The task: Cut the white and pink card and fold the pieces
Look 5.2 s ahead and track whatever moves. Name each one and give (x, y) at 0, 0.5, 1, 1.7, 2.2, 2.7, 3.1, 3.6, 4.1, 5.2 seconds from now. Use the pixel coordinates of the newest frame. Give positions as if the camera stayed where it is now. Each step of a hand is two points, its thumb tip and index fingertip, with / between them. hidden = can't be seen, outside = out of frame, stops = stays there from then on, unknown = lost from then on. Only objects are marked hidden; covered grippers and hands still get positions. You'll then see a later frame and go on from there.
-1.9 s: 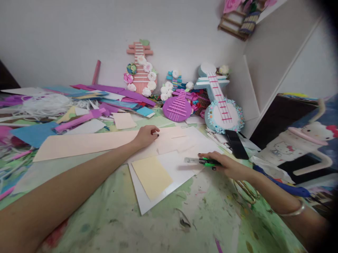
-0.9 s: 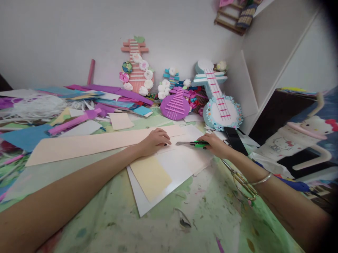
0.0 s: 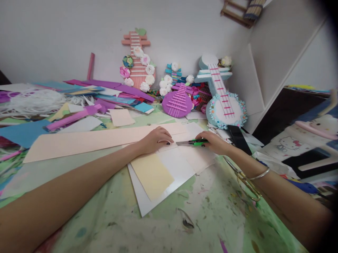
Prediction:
green utility knife: (196, 142) (193, 143) (191, 143) (191, 142) (194, 145) (193, 144) (193, 145) (192, 145) (191, 144) (186, 145)
right hand: (205, 144)/(196, 142) (202, 144)/(191, 141) (201, 143)/(189, 140) (203, 142)/(190, 140) (205, 146)/(194, 144) (203, 146)/(193, 143) (204, 146)/(192, 144) (202, 147)/(191, 144) (202, 146)/(190, 143) (198, 147)/(185, 144)

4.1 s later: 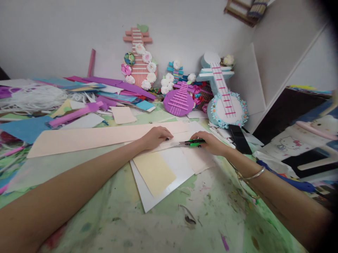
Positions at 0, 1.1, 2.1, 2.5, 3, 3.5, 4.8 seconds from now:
green utility knife: (192, 143) (188, 144) (184, 145) (186, 145) (187, 146) (187, 148) (222, 149)
small pale pink card square: (166, 145) (165, 144) (165, 144) (165, 144) (165, 144) (165, 144) (144, 119)
left hand: (167, 138)/(174, 139) (166, 139)/(172, 139) (165, 139)/(172, 139) (165, 139)/(172, 139) (165, 138)/(172, 139) (165, 139)/(172, 139) (139, 108)/(138, 106)
right hand: (203, 144)/(191, 141) (199, 145)/(187, 142) (197, 147)/(184, 143) (197, 147)/(185, 143) (198, 148)/(185, 144) (200, 149)/(185, 146) (224, 143)/(220, 140)

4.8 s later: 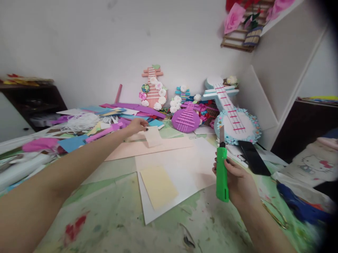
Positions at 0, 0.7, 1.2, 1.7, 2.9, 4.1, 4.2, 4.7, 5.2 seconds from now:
green utility knife: (222, 167) (218, 169) (218, 168) (224, 170) (221, 181) (221, 174) (219, 173) (213, 176) (212, 176)
long pale pink card strip: (143, 147) (143, 147) (131, 149) (114, 146) stops
small pale pink card square: (153, 136) (138, 133) stops
pale yellow card: (159, 185) (159, 185) (159, 185) (159, 185) (156, 191) (187, 172) (187, 172) (184, 177) (183, 178)
left hand: (149, 127)/(149, 125) (134, 123)/(132, 120) (117, 143)/(116, 141) (104, 133)/(95, 129) (152, 218)/(164, 199) (184, 185)/(184, 176) (183, 187)/(185, 177) (183, 199)/(187, 185) (182, 197)/(184, 186)
right hand: (223, 160)/(221, 157) (219, 162)/(216, 157) (220, 161)/(216, 157) (225, 156)/(219, 156) (211, 182)/(213, 176) (212, 176)/(211, 171) (209, 175)/(209, 171) (203, 180)/(204, 175) (203, 178)/(203, 173)

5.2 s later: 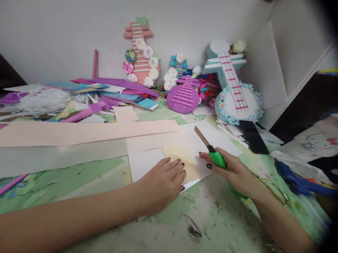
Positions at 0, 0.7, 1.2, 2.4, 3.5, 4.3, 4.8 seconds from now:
left hand: (185, 186)/(186, 173) (182, 188)/(187, 175) (182, 189)/(186, 175) (171, 175)/(185, 176) (171, 177)/(184, 176) stops
right hand: (208, 164)/(208, 157) (206, 171)/(205, 166) (206, 172)/(202, 165) stops

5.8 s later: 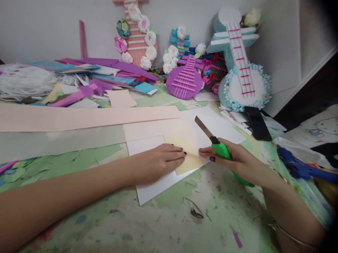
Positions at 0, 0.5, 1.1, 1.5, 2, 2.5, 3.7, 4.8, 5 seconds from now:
left hand: (174, 164)/(186, 162) (173, 162)/(185, 161) (173, 163)/(186, 161) (173, 163)/(187, 163) (173, 164)/(187, 161) (172, 163)/(187, 162) (172, 163)/(186, 161) (181, 164)/(193, 155) (182, 166)/(193, 156)
right hand: (210, 156)/(204, 150) (210, 157)/(206, 151) (211, 157)/(207, 152) (210, 158)/(205, 151) (211, 157)/(208, 152) (211, 158)/(208, 152) (211, 158)/(206, 152) (213, 158)/(212, 153) (213, 159)/(213, 155)

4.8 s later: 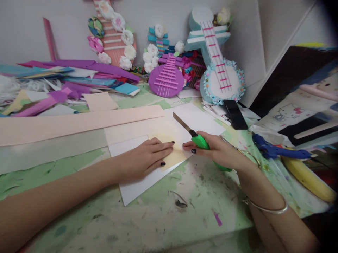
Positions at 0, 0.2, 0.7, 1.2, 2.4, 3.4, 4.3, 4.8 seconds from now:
green utility knife: (201, 142) (202, 142) (201, 142) (227, 133) (209, 133) (226, 121) (209, 118) (195, 118)
left hand: (164, 161)/(176, 150) (165, 162)/(176, 152) (163, 161)/(173, 153) (165, 166)/(179, 157) (166, 167)/(180, 158) (166, 168)/(180, 158) (168, 167)/(177, 147) (166, 162)/(172, 140)
right hand: (192, 150)/(192, 146) (192, 151)/(193, 148) (194, 152)/(192, 146) (238, 109)/(216, 118) (211, 140)/(214, 108) (217, 120)/(213, 113) (184, 125)/(191, 121) (172, 120)/(174, 116)

